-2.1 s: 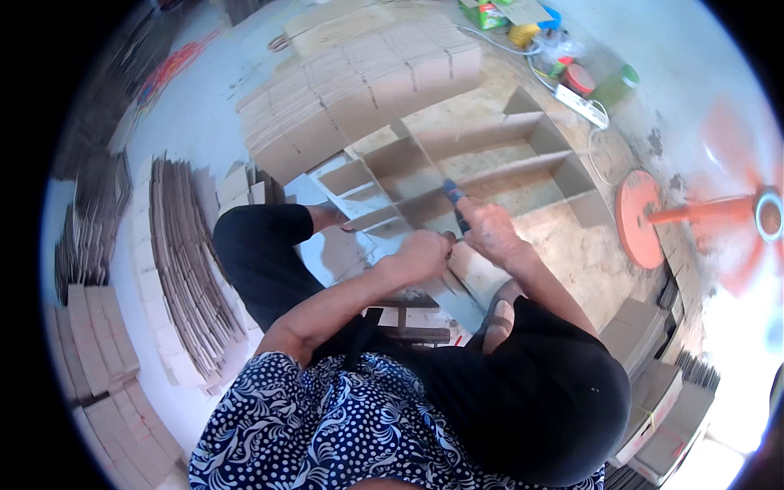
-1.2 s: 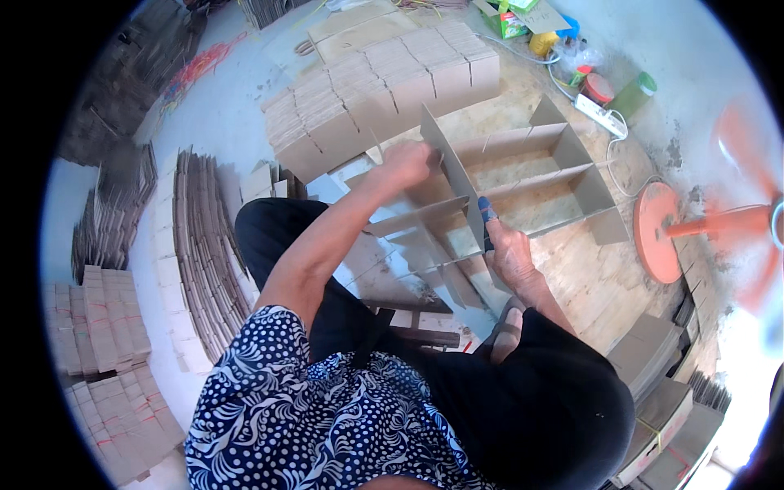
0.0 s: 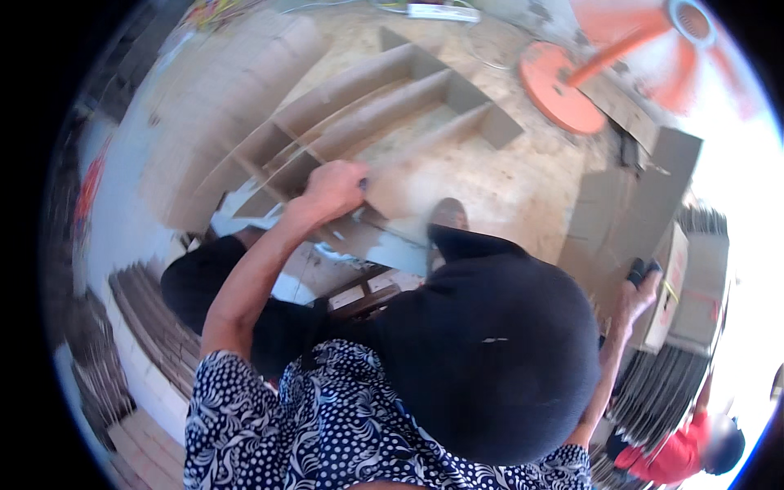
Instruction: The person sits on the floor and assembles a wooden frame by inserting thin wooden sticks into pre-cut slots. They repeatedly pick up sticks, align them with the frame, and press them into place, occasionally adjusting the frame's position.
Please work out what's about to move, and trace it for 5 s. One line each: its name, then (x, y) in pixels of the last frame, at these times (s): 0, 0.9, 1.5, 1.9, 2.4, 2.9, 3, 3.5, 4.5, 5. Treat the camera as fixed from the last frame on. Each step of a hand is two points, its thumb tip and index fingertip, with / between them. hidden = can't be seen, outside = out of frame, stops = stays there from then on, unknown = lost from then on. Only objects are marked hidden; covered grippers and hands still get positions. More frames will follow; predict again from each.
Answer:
cardboard divider grid: (349, 141) (313, 162) (318, 155) (327, 150) (340, 145) (347, 156) (342, 153) (317, 166) (323, 162) (323, 163)
short slotted cardboard strip: (298, 143) (302, 155) (301, 154) (303, 156) (294, 172) (284, 180) (286, 181) (292, 185) (293, 181) (297, 181)
short slotted cardboard strip: (652, 214) (368, 102) (357, 105) (351, 114) (340, 145) (336, 152) (336, 149) (333, 145) (337, 142) (339, 141)
short slotted cardboard strip: hidden hidden hidden hidden hidden (631, 217) (616, 185) (412, 90) (393, 86) (387, 105)
left hand: (358, 185)/(357, 180) (366, 192)/(371, 186) (373, 193)/(373, 186) (371, 191)/(373, 185) (339, 214)/(340, 206) (339, 213)/(337, 206) (340, 204)/(338, 196) (396, 182)/(398, 176) stops
right hand: (634, 259)/(640, 252) (428, 103)/(397, 75) (416, 111)/(383, 84) (398, 127)/(372, 109) (516, 179)/(521, 158) (638, 248)/(643, 247) (626, 225)/(639, 211) (459, 87)/(444, 54) (432, 84)/(410, 61) (420, 107)/(398, 91)

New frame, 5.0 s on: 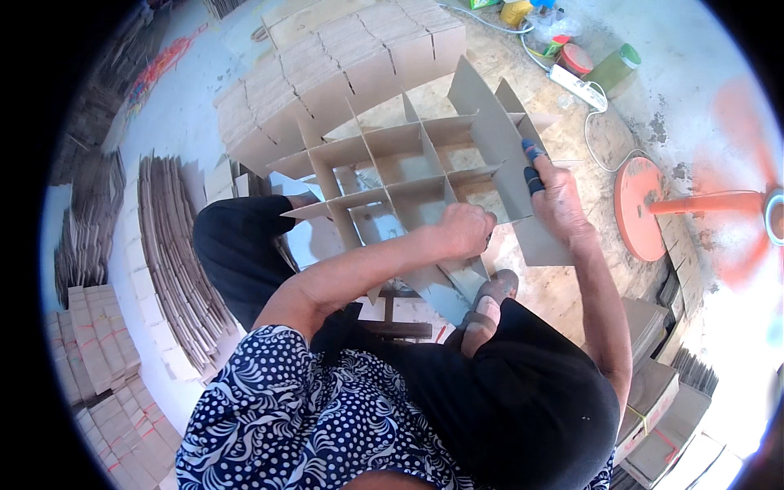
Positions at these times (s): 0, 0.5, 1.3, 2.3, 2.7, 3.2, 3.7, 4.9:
cardboard divider grid: (416, 184) (428, 181) (457, 190) hidden hidden hidden hidden hidden
stack of short cardboard strips: (644, 325) (644, 325) (611, 362) (613, 354) (610, 357) (615, 349) (591, 357) (557, 281)
cardboard bundle with yellow strap: (649, 407) (649, 407) (649, 407) (649, 407) (649, 407) (649, 407) (649, 407) (621, 371)
left hand: (477, 237)/(482, 230) (382, 289)/(411, 259) (368, 184)/(375, 180) (227, 189)/(220, 166) (561, 314)/(570, 302) (584, 352)/(580, 349) (547, 350)/(551, 340) (529, 288)/(533, 278)
right hand: (532, 185)/(521, 159) (537, 176)/(540, 152) (573, 394)/(590, 392) (603, 387)/(609, 386) (591, 393)/(595, 400) (588, 373)/(591, 373) (553, 347)/(569, 343) (595, 406)/(610, 418)

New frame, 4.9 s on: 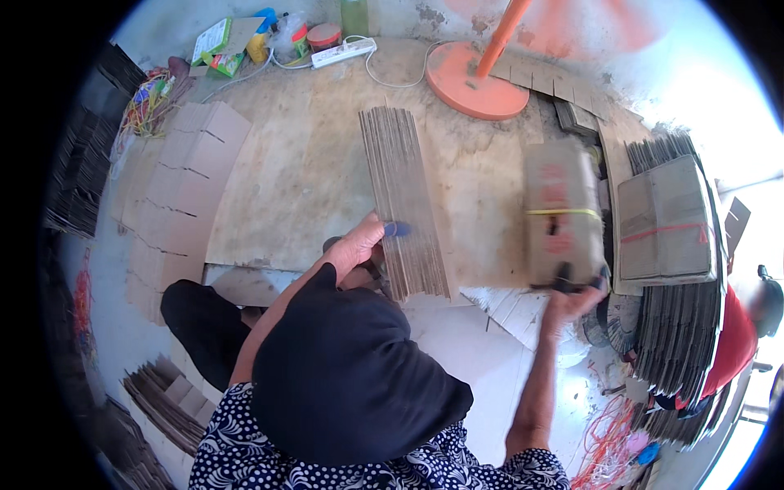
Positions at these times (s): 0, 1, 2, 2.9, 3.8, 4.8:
stack of short cardboard strips: (407, 202) (469, 168) (470, 180) (431, 137) stops
cardboard bundle with yellow strap: (564, 214) (549, 178) stops
short slotted cardboard strip: hidden hidden hidden (400, 121) (215, 114) (253, 118)
long slotted cardboard strip: hidden hidden hidden (197, 203) (199, 217) (239, 240)
left hand: (408, 227)/(412, 216) (483, 206)/(465, 194) (393, 234)/(393, 219) (209, 168)/(195, 153) (215, 173)/(219, 169) (268, 173)/(270, 168)
right hand: (571, 265)/(599, 261) (473, 260)/(491, 229) (483, 233)/(501, 215) (443, 179)/(449, 151) (254, 124)/(225, 87) (295, 139)/(276, 113)

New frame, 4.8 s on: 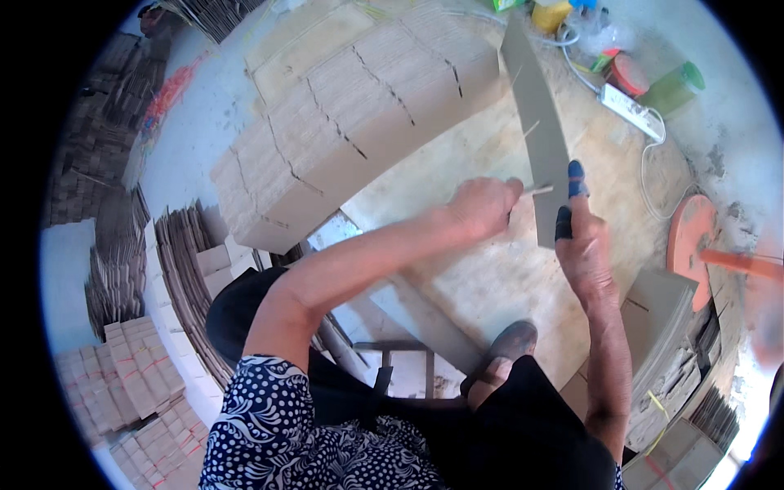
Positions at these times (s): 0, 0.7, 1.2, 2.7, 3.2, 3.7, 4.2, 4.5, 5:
short slotted cardboard strip: (539, 135) (536, 159) (571, 159) (548, 168) (541, 187) (545, 200) (558, 200) (547, 199) (591, 177)
long slotted cardboard strip: (410, 251) (435, 258) (435, 288) (455, 262) (435, 275) (430, 281) (458, 301) (465, 305) (478, 287)
long slotted cardboard strip: hidden (388, 127) (379, 141) (436, 206) (429, 229) (435, 241) (456, 265) (458, 269) (481, 250)
long slotted cardboard strip: hidden hidden hidden hidden hidden (379, 146) (405, 205) (424, 208) (433, 199)
left hand: (500, 207)/(504, 201) (401, 88)/(394, 66) (404, 98)/(407, 94) (501, 191)/(504, 189) (522, 207)/(519, 192) (404, 102)/(404, 88) (451, 174)/(463, 170) (482, 166)/(490, 162) (416, 305)/(437, 281)
right hand: (568, 221)/(574, 169) (563, 182)/(567, 147) (601, 235)/(617, 161) (572, 234)/(571, 181) (559, 241)/(561, 202) (567, 242)/(572, 178) (582, 250)/(581, 189) (572, 254)/(566, 200) (610, 200)/(606, 168)

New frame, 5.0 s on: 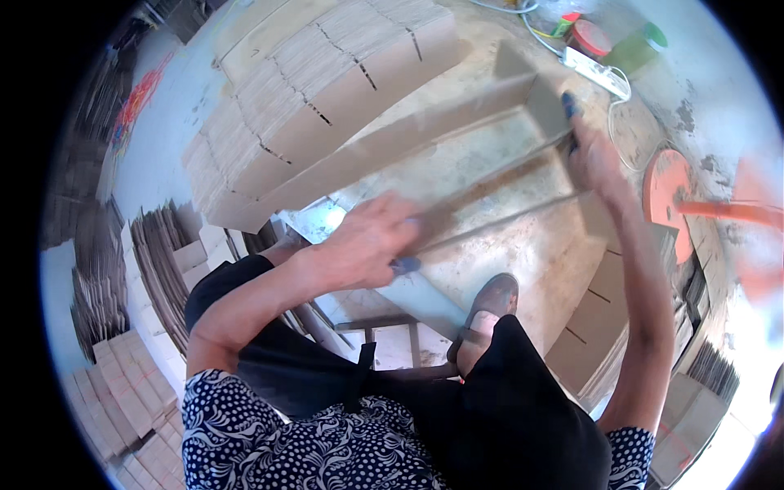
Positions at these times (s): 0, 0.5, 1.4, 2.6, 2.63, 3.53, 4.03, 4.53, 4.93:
short slotted cardboard strip: (557, 129) (626, 149) hidden (600, 147) (600, 148) (598, 137) (600, 146) (607, 177) (605, 179)
long slotted cardboard strip: (453, 239) (502, 221) (491, 247) (520, 236) (541, 226) (520, 232) (520, 242) (516, 255) (516, 256)
long slotted cardboard strip: (453, 202) (492, 182) (495, 196) (515, 161) (514, 163) (493, 170) (486, 185) (483, 197) (484, 192)
long slotted cardboard strip: (398, 137) (473, 141) (473, 141) (473, 141) (473, 141) (447, 128) (443, 147) (444, 173) (448, 168)
short slotted cardboard strip: hidden hidden (599, 233) (457, 189) (458, 188) (435, 195) (426, 208) (418, 239) (408, 228)
left hand: (391, 260)/(411, 233) (407, 263)/(410, 252) (422, 276)/(426, 271) (380, 219)/(384, 210) (379, 220)/(384, 212) (343, 171)/(346, 160) (352, 180)/(355, 173) (397, 204)/(391, 189) (449, 286)/(457, 277)
right hand: (579, 149)/(572, 119) (616, 331)/(645, 318) (588, 319)/(625, 287) (514, 284)/(507, 226) (517, 283)/(508, 222) (495, 294)/(483, 242) (483, 291)/(462, 249) (474, 272)/(470, 234) (602, 348)/(628, 339)

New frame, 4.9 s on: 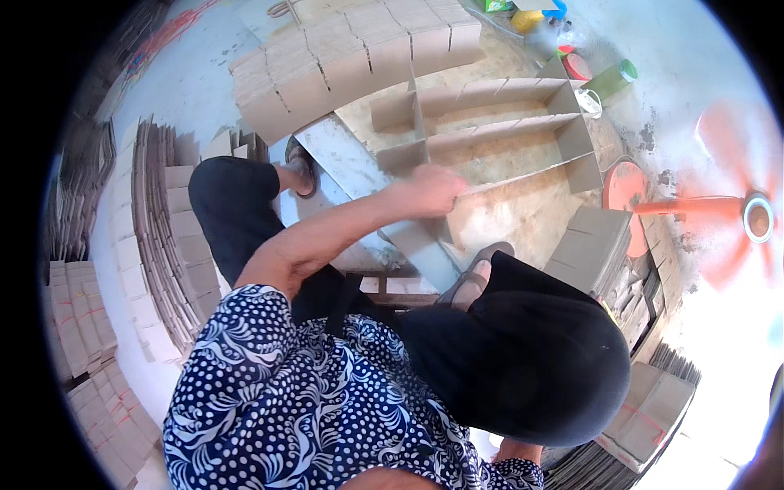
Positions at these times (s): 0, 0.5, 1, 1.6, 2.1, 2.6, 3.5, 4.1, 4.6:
short slotted cardboard strip: (572, 132) (550, 131) (526, 130) (522, 126) (536, 140) (535, 142) hidden hidden (529, 120)
long slotted cardboard strip: (502, 184) (457, 196) (438, 208) (445, 206) (447, 203) (441, 203) (463, 193) stops
long slotted cardboard strip: (484, 137) (436, 152) (414, 160) (412, 162) (427, 160) (430, 152) (428, 150) stops
long slotted cardboard strip: (472, 96) (412, 124) (376, 126) (360, 125) (397, 117) (413, 113) (412, 103) (392, 104) (402, 104)
short slotted cardboard strip: (423, 147) (358, 165) (354, 169) (351, 169) (350, 173) (347, 173) (346, 173) (346, 170) (346, 166)
short slotted cardboard strip: hidden (531, 157) (447, 136) (435, 136) (409, 145) (398, 158) (400, 162) (399, 158) (398, 155)
short slotted cardboard strip: hidden hidden hidden hidden hidden hidden (530, 114) (479, 117) (470, 132)
left hand: (444, 201)/(451, 197) (409, 214)/(411, 207) (404, 220)/(405, 215) (405, 224)/(406, 219) (409, 223)/(409, 218) (409, 211)/(411, 196) (435, 209)/(439, 200) (441, 208)/(447, 199) (442, 207)/(448, 198)
right hand: (567, 302)/(592, 293) (559, 225)/(575, 195) (501, 172)/(493, 130) (487, 160)/(475, 121) (456, 181)/(443, 148) (575, 284)/(597, 271) (563, 169)/(572, 128) (524, 148)/(514, 115) (509, 182)/(494, 142)

